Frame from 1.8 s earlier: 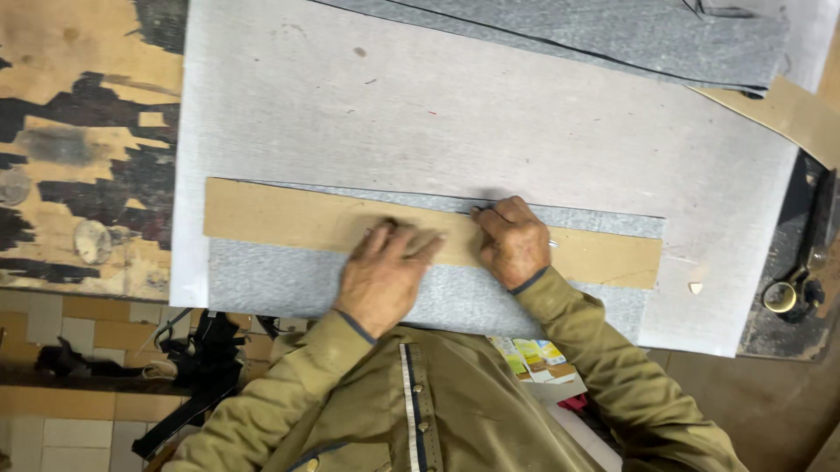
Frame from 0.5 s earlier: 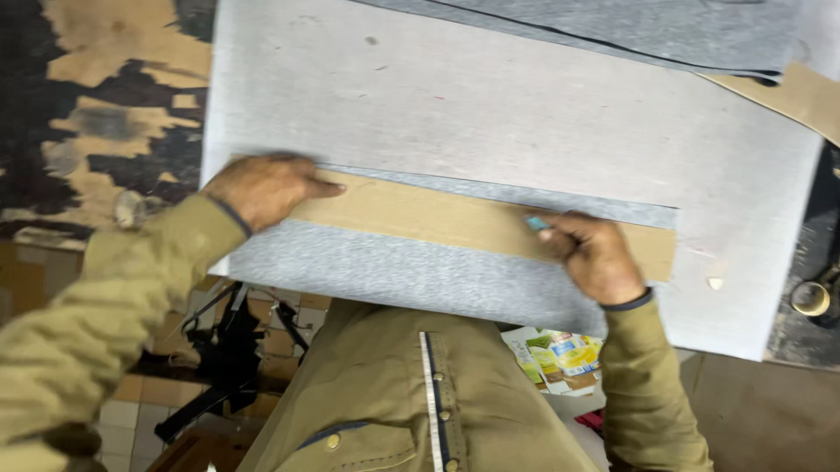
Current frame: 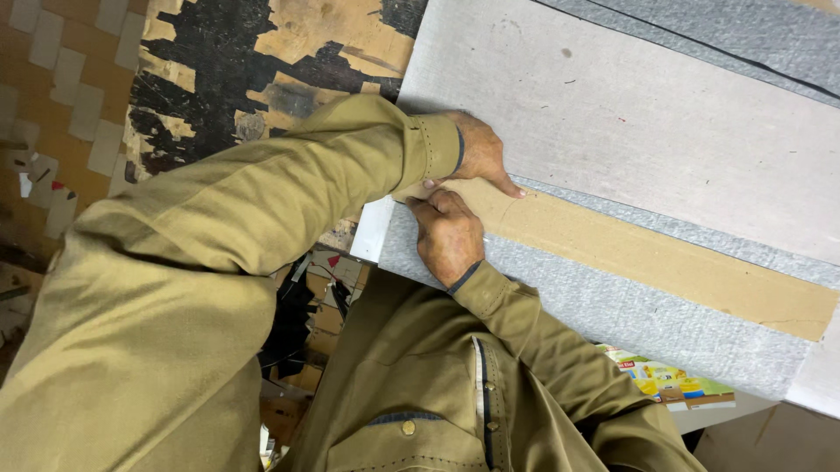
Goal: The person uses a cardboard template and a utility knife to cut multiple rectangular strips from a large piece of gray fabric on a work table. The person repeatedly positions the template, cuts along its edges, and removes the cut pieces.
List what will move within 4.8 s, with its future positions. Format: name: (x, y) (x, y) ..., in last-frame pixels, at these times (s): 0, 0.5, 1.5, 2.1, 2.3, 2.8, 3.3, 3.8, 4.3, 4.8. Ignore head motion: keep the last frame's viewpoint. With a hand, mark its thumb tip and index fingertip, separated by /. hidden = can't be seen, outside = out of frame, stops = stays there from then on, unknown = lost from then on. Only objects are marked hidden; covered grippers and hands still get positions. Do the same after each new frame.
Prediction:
long straight cardboard template: (610, 249) (592, 247) (576, 253) (574, 309) (576, 282) stops
teal utility knife: (440, 216) (518, 248) outside outside outside outside outside outside outside outside
gray fabric strip: hidden hidden hidden (606, 241) (715, 270) (751, 68) (772, 4) (785, 12) (787, 9) (778, 9)
stack of gray fabric strips: (722, 39) (722, 39) (722, 39) (722, 39) (722, 39) (722, 39) (722, 39) (813, 23) (778, 21) (774, 21)
left hand: (514, 203)/(470, 180) (501, 198)/(473, 198) (622, 245)/(677, 262) (617, 338)/(672, 275) (638, 297)/(664, 229) (573, 48)/(563, 35) outside outside outside outside
right hand: (426, 219)/(410, 200) (501, 259)/(487, 229) outside (831, 325)/(837, 315) outside outside outside outside outside outside

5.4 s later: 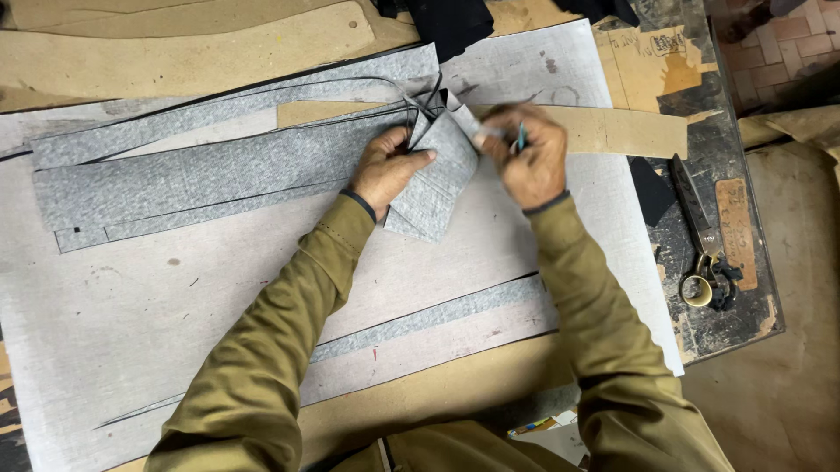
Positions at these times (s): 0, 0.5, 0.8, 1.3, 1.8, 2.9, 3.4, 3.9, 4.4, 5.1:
teal utility knife: (521, 136) (515, 146) (566, 185) (650, 251) (508, 210) outside (641, 196) (509, 325) (524, 294) (511, 96)
gray fabric strip: (269, 160) (273, 164) (289, 164) (505, 209) (358, 231) outside (617, 98) (610, 91) stops
stack of gray fabric strips: (269, 173) (274, 173) (290, 170) (508, 211) (363, 228) outside (622, 98) (614, 90) stops
thin tapered gray fabric offcut: (354, 342) (354, 342) (354, 342) (354, 342) (354, 342) (354, 342) (354, 342) (335, 350) (351, 340) (311, 201)
left hand: (439, 147)/(440, 129) (440, 116)/(449, 73) (405, 165)/(383, 97) (350, 273)/(341, 203) (324, 279)/(290, 219) (323, 284)/(297, 224) (317, 293)/(293, 227) (160, 462)/(135, 421) (168, 409)/(169, 394) (70, 335)/(85, 320)
right hand: (477, 126)/(484, 118) (466, 164)/(552, 87) (476, 91)/(551, 67) (663, 179)/(678, 168) (436, 244)/(469, 192) outside (631, 208)/(638, 172) (491, 334)/(486, 301) (516, 317)/(519, 293) (469, 110)/(467, 96)

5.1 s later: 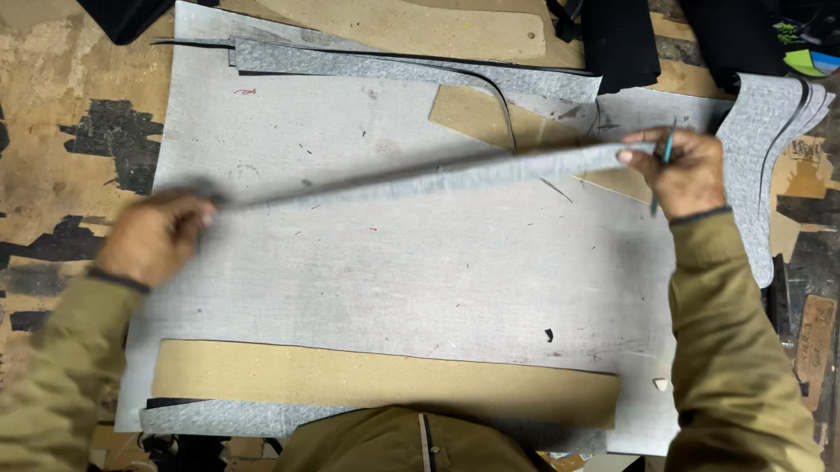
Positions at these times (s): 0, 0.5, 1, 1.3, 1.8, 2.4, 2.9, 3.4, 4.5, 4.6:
long straight cardboard template: (387, 382) (398, 384) (416, 254) (418, 241) stops
teal utility knife: (667, 151) (526, 381) (554, 273) (599, 393) (615, 409) (755, 376) (662, 281) (668, 273) (687, 302) (687, 302)
large gray fabric sheet: (282, 417) (282, 417) (282, 417) (394, 417) (398, 419) (402, 377) (424, 349) (427, 330) (386, 334) (394, 336)
thin tapered gray fabric offcut: (433, 180) (389, 73) (389, 73) hidden hidden hidden hidden hidden hidden hidden
left hand: (208, 218)/(222, 210) (248, 402)/(278, 328) (217, 284)/(191, 234) (197, 407)/(191, 355) (173, 439)/(169, 411) (148, 279)/(130, 262) (202, 265)/(173, 246) (200, 247)/(175, 231) (217, 255)/(217, 238) (233, 260)/(218, 237)
right hand: (619, 150)/(622, 137) (510, 400)/(505, 349) (542, 309)/(551, 260) (576, 414)/(591, 374) (588, 419)/(596, 409) (709, 370)/(724, 375) (626, 293)/(639, 288) (625, 277)/(642, 274) (557, 336)/(635, 312) (559, 293)/(605, 249)

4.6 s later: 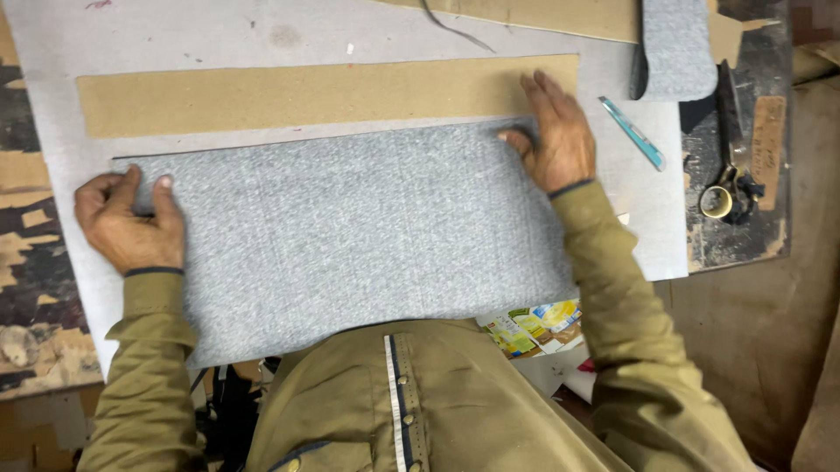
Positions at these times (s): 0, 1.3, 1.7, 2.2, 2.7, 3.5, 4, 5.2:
long straight cardboard template: (328, 94) (351, 166) (364, 160) (369, 151) (371, 153) (372, 156) stops
left hand: (160, 181)/(135, 160) (165, 214)/(126, 170) (170, 221)/(131, 186) (164, 230)/(125, 195) (168, 225)/(144, 186) (169, 235)/(147, 199) (171, 237)/(148, 196) (161, 256)/(166, 243)
right hand: (498, 140)/(531, 80) (509, 174)/(535, 146) (545, 173)/(574, 140) (560, 161)/(627, 108) (559, 166)/(630, 101) (554, 167)/(609, 107) (553, 167)/(613, 108) (551, 167)/(580, 123)

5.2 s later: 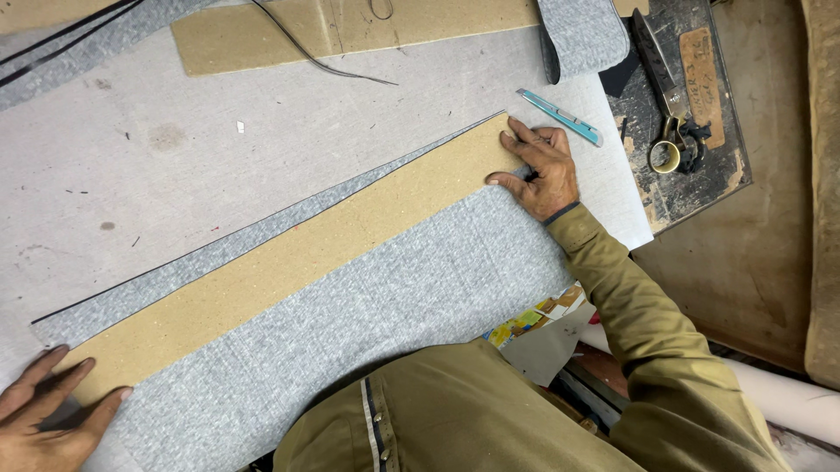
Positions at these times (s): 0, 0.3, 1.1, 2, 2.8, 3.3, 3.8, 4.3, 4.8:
long straight cardboard template: (299, 256) (300, 254) (300, 256) (301, 258) (302, 256) (304, 251) (258, 277) (257, 268) (269, 267)
teal utility knife: (560, 117) (560, 117) (560, 117) (560, 117) (560, 117) (533, 98) (252, 221) (49, 341) (332, 204)
left hand: (125, 405)/(126, 390) (130, 394)/(99, 372) (118, 416)/(119, 401) (123, 395)/(88, 369) (127, 386)/(101, 363) (215, 313)/(83, 343) (201, 319)/(67, 363) (194, 333)/(57, 367) (251, 299)/(201, 270)
right hand: (489, 187)/(504, 136) (487, 186)/(516, 121) (493, 190)/(512, 130) (490, 188)/(504, 138) (491, 187)/(504, 140) (547, 125)/(538, 104) (242, 220)/(230, 225) (41, 362)/(28, 355) (307, 218)/(285, 221)

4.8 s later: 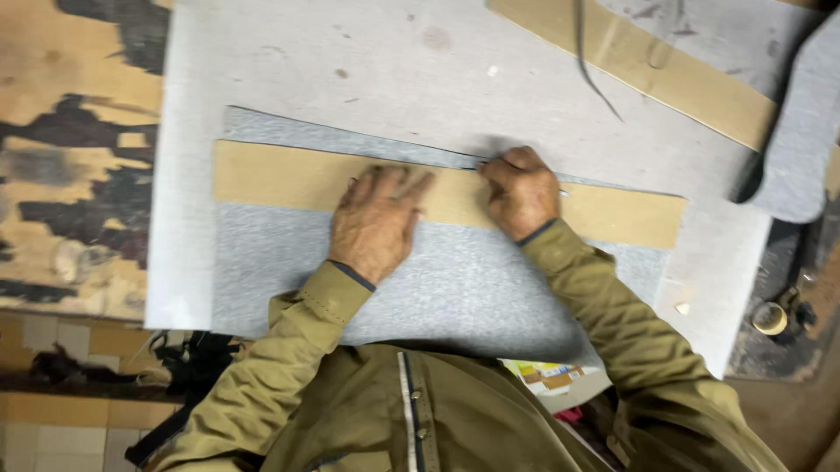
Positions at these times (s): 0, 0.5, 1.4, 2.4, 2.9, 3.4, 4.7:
long straight cardboard template: (446, 197) (448, 196) (452, 200) (451, 204) (452, 204) (448, 286) (436, 274)
teal utility knife: (518, 181) (694, 203) (253, 211) (520, 240) (704, 260) (692, 228) (576, 159)
left hand: (411, 212)/(393, 161) (463, 222)/(474, 193) (331, 178)/(280, 168) (489, 194)/(510, 197) (461, 198)/(533, 191) (466, 326)/(493, 239) (310, 150)/(305, 133)
right hand: (499, 179)/(484, 169) (694, 204)/(684, 203) (244, 212)/(212, 198) (520, 253)/(498, 234) (712, 269)/(699, 256) (656, 254)/(667, 250) (560, 157)/(565, 145)

